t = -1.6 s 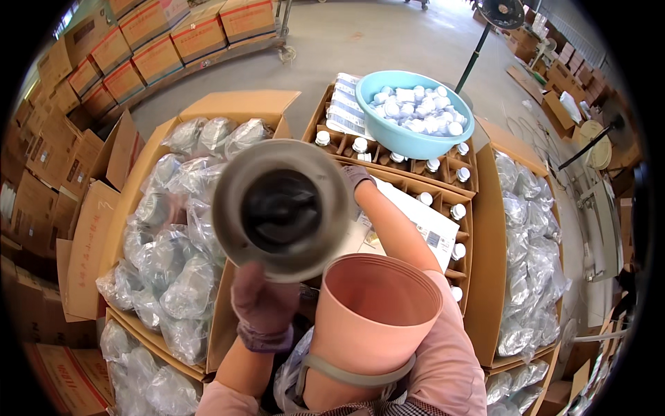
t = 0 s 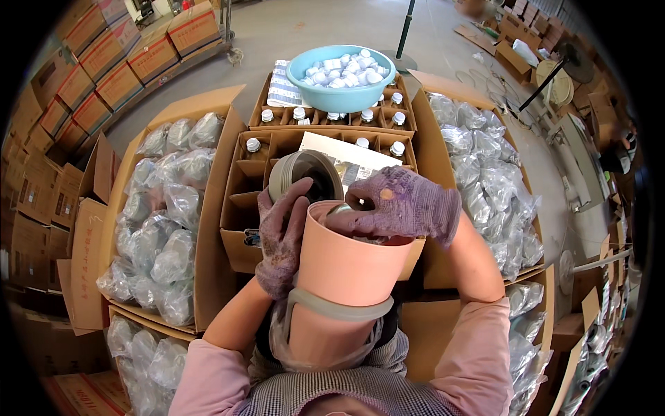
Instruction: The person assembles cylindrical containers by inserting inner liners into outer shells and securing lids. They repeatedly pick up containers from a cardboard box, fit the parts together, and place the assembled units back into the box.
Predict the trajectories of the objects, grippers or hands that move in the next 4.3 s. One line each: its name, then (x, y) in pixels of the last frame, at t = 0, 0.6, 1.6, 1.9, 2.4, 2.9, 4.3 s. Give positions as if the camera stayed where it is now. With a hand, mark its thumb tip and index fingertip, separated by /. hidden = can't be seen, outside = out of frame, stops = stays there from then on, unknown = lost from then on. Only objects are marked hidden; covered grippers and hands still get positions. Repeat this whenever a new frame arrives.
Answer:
pink thermos shell: (343, 286) (336, 298) (352, 305) (356, 309) (347, 328) (360, 317) (337, 347)
gray thermos lid: (306, 182) (287, 163) (359, 220) (362, 232) (352, 257) (380, 237) (346, 284)
shiny glass liner: (348, 220) (331, 259) hidden hidden hidden hidden hidden
left hand: (306, 207)/(308, 183) (281, 201)/(267, 162) (323, 228)/(337, 192) (327, 251)/(347, 217) (318, 260)/(339, 228) (326, 236)/(344, 197) (327, 241)/(342, 215)
right hand: (351, 229)/(349, 204) (343, 272)/(328, 232) (432, 163)/(388, 165) (385, 207)/(364, 196) (394, 246)/(369, 219) (410, 240)/(397, 197) (372, 307)/(344, 268)

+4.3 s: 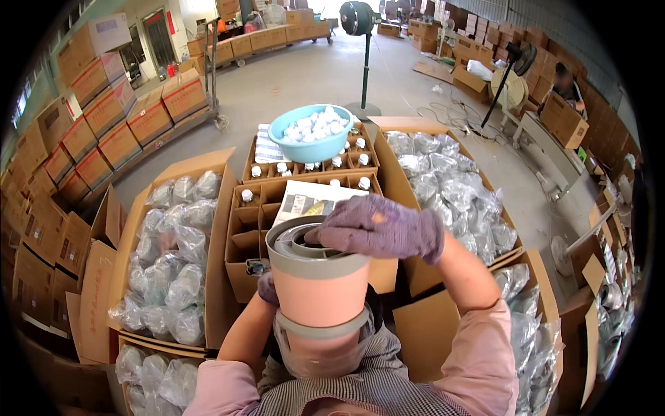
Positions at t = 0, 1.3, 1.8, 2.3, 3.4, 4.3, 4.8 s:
pink thermos shell: (321, 310) (346, 318) (393, 321) (406, 245) (426, 220) (416, 217) (462, 223)
gray thermos lid: (315, 246) (289, 245) (448, 264) (450, 218) (456, 186) (449, 183) (489, 205)
clear plastic bag: (320, 359) (296, 263) (405, 288) (411, 238) (430, 215) (421, 210) (459, 220)
light blue thermos with gray lid: hidden hidden (526, 310) (526, 310) (526, 310) (504, 313) (517, 304)
clear plastic bag: hidden hidden (530, 306) (530, 306) (530, 306) (507, 312) (522, 302)
left hand: (306, 242)/(316, 226) (226, 216)/(220, 167) (319, 319)/(319, 304) (334, 247)/(333, 224) (382, 202)/(364, 186) (356, 205)/(353, 182) (406, 218)/(408, 195)
right hand: (332, 255)/(311, 235) (336, 252)/(340, 233) (474, 289)/(458, 286) (529, 350)/(533, 345) (529, 332)/(530, 322) (499, 334)/(498, 335) (516, 316)/(512, 319)

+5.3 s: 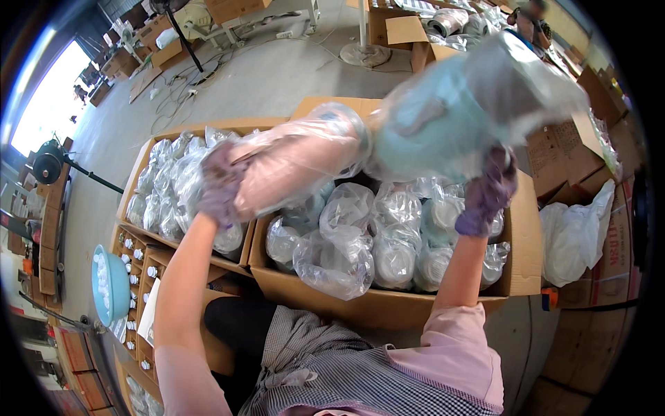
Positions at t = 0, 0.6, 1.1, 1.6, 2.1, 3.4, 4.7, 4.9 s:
pink thermos shell: (291, 166) (348, 174) (348, 166) hidden hidden hidden hidden hidden
gray thermos lid: (345, 135) (349, 160) (344, 151) (300, 159) hidden hidden hidden hidden
clear plastic bag: (296, 161) (347, 166) (347, 158) (301, 162) hidden hidden hidden hidden
light blue thermos with gray lid: (462, 114) (496, 190) (477, 182) (447, 167) (201, 346) (181, 377) (191, 376) (191, 375)
clear plastic bag: (478, 109) (506, 196) (487, 184) (455, 179) (183, 347) (180, 410) (201, 413) (201, 412)
yellow utility knife: (163, 326) (163, 326) (163, 326) (163, 326) (163, 326) hidden (160, 386) hidden
left hand: (251, 162)/(241, 151) (372, 190)/(372, 186) (378, 190)/(380, 185) (320, 207)/(356, 208) (177, 349)/(185, 335) (164, 318)/(162, 321) (168, 381)/(163, 381) (169, 379)/(161, 380)
right hand: (483, 156)/(499, 147) (493, 233)/(498, 244) (483, 224)/(494, 230) (400, 229)/(410, 224) (180, 311)/(168, 297) (152, 374)/(139, 349) (136, 357)/(141, 342) (137, 356)/(142, 342)

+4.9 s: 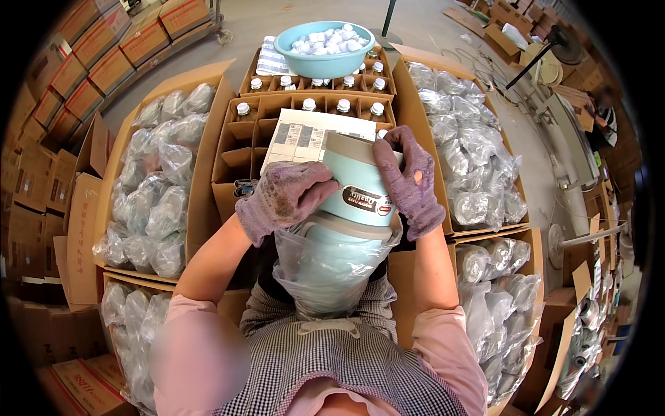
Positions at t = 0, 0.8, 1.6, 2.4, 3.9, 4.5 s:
light blue thermos with gray lid: (345, 218) (341, 218) (374, 229) (341, 230) (344, 231) (338, 227)
clear plastic bag: (332, 268) (320, 262) (320, 286) (324, 296) (326, 303) (328, 293)
left hand: (331, 189)/(328, 179) (243, 187)/(233, 188) (314, 251)/(307, 233) (319, 195)/(315, 188) (339, 207)/(324, 207) (311, 197)/(306, 199)
right hand: (374, 146)/(386, 147) (385, 141)/(391, 143) (443, 151)/(435, 149) (399, 141)/(374, 154) (399, 143)/(375, 157) (394, 139)/(368, 154)

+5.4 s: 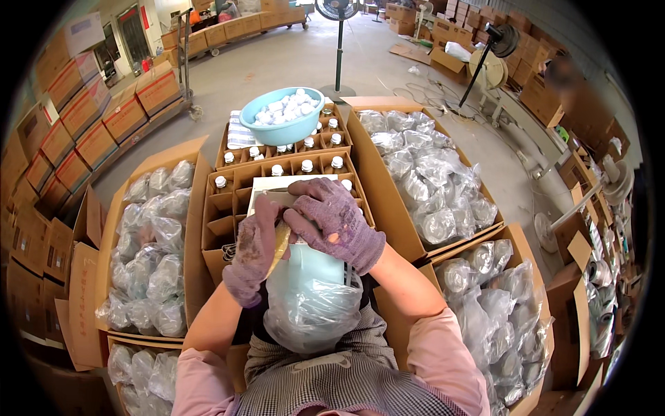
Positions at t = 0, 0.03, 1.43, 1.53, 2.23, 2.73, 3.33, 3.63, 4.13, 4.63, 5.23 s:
light blue thermos with gray lid: (314, 265) (315, 266) (306, 267) (306, 267) (306, 268) (307, 267) (304, 270) (301, 269) (305, 262) (297, 249) (279, 217)
clear plastic bag: (312, 312) (313, 313) (309, 312) (309, 311) (310, 312) (310, 311) (307, 313) (306, 315) (310, 310) (297, 294) (297, 274)
yellow utility knife: (279, 245) (277, 250) (292, 217) (295, 218) (295, 231) (295, 239) (281, 252) (272, 259) (209, 238) (211, 258) (223, 226)
white barcode label sheets: (275, 189) (275, 189) (275, 189) (275, 189) (275, 189) (275, 189) (275, 189) (275, 189) (275, 189) (275, 189) (293, 188)
blue and white barcode sticker: hidden hidden (300, 235) (300, 235) hidden hidden hidden (300, 189) (325, 188) (328, 188) hidden
left hand: (293, 218)/(291, 225) (293, 222)/(292, 225) (278, 223)/(296, 212) (280, 222)/(300, 213) (295, 226)/(296, 219) (295, 244)/(308, 230) (285, 250)/(286, 243) (273, 253)/(279, 246) (221, 239)/(222, 239) (216, 248)/(206, 254) (259, 208)/(249, 206)
right hand: (296, 232)/(292, 212) (298, 231)/(294, 211) (306, 192)/(308, 191) (306, 193)/(308, 192) (306, 196)/(307, 194) (306, 196)/(303, 191) (296, 202)/(297, 195) (294, 198)/(302, 195) (309, 197)/(315, 192) (320, 206)/(317, 181) (341, 226)/(344, 200)

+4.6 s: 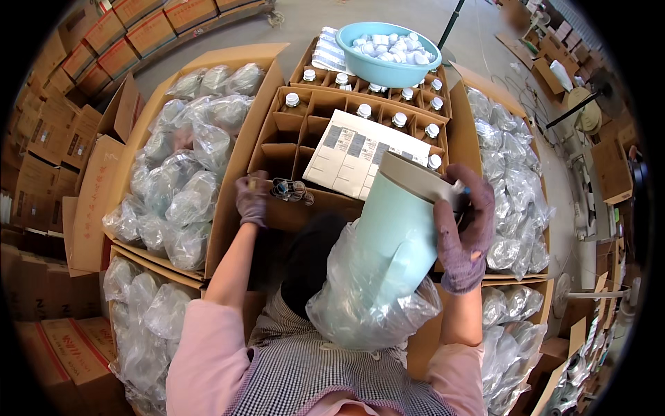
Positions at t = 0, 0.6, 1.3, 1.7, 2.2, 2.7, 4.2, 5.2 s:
light blue thermos with gray lid: (390, 244) (381, 194) stops
clear plastic bag: (369, 302) (379, 278) stops
yellow utility knife: (253, 184) (279, 153) (314, 114) (316, 116) (317, 116) (338, 117) (330, 124) hidden
white barcode label sheets: (359, 154) (378, 152) (386, 131) (382, 127) (374, 123) (386, 130) stops
blue and white barcode sticker: (460, 189) hidden hidden hidden hidden hidden (362, 95) (363, 96)
left hand: (263, 175)/(248, 178) (327, 143)/(314, 136) (331, 120)/(328, 119) (332, 120)/(331, 120) (333, 113)/(328, 109) (336, 120)/(346, 104) (324, 126)/(335, 110) (336, 118)/(336, 109)
right hand: (439, 204)/(452, 174) (417, 205)/(431, 178) (336, 140)/(345, 105) (336, 132)/(338, 111) (343, 118)/(349, 114) (343, 116)/(348, 113) (348, 96)/(359, 103) (351, 96)/(365, 107)

